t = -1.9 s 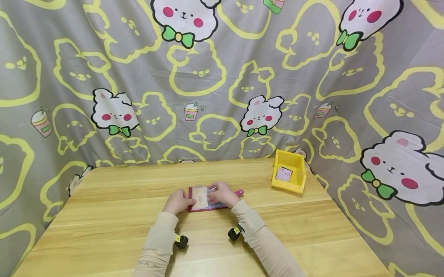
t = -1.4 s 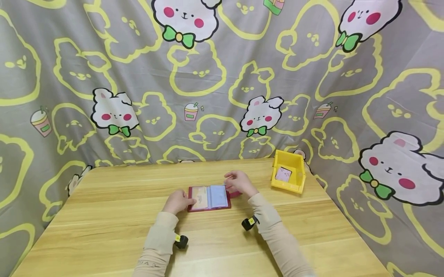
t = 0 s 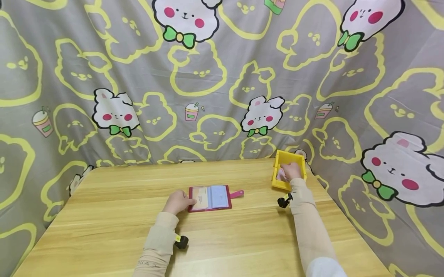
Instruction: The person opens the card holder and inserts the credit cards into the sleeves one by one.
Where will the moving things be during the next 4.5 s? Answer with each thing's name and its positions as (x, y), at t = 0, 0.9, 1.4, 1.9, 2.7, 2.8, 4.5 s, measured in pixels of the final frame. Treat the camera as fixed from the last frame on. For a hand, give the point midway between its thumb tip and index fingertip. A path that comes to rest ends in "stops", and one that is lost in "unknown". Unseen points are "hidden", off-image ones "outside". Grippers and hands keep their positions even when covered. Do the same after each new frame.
right hand: (284, 168) (294, 162) (292, 162) stops

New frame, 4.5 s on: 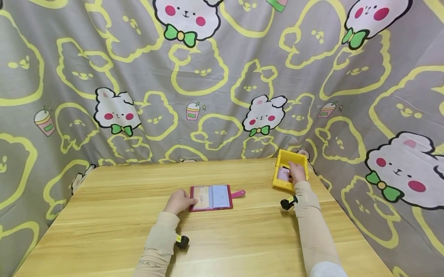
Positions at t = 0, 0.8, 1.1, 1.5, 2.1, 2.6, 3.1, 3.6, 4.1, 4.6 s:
pink credit card: (284, 175) (284, 174) (284, 174) (284, 173) (284, 173) (286, 164) (266, 157) (235, 173) (220, 188) (217, 194)
right hand: (293, 163) (293, 163) (291, 164) (290, 166) (289, 172) (294, 163) (275, 157) (243, 172) (225, 187) (222, 192)

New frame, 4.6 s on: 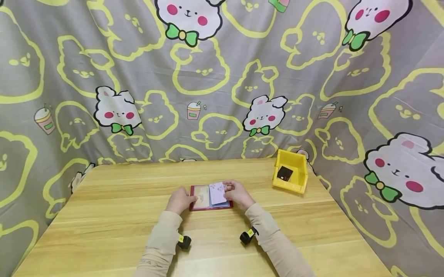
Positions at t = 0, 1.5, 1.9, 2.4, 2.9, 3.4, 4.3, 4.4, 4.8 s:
pink credit card: (218, 193) (205, 192) (205, 193) (206, 195) (209, 195) (215, 195) (220, 195) stops
left hand: (193, 199) (199, 195) (200, 196) (200, 197) (205, 200) (211, 199) (218, 208) stops
right hand: (223, 192) (240, 193) stops

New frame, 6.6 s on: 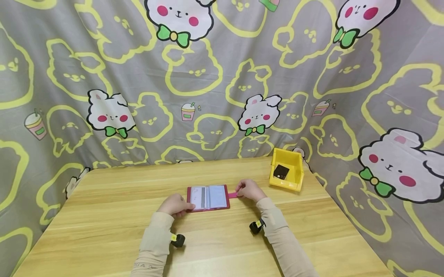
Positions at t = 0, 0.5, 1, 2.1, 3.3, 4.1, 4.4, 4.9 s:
right hand: (238, 193) (267, 154) (285, 156) (286, 164) (286, 164) (285, 165) (285, 164) (285, 170)

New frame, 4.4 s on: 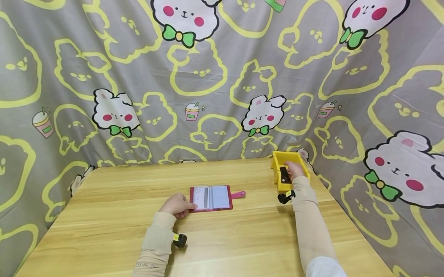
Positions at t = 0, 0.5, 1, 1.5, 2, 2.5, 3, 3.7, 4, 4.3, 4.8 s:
black credit card: (285, 175) (284, 170) (286, 163) (277, 157) (253, 164) (230, 182) (216, 194) (215, 195) (215, 197) stops
right hand: (289, 165) (289, 171) (293, 162) (286, 157) (260, 163) (237, 180) (221, 191) (219, 192) (220, 193) stops

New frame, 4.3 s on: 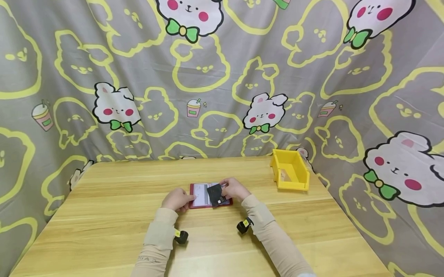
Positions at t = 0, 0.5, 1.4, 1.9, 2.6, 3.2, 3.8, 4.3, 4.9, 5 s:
black credit card: (216, 195) (217, 196) (212, 192) (209, 193) (207, 193) (207, 193) (202, 194) stops
right hand: (220, 192) (222, 193) (216, 187) (214, 190) (213, 191) (213, 192) (209, 195) (207, 196) (221, 183) (228, 177)

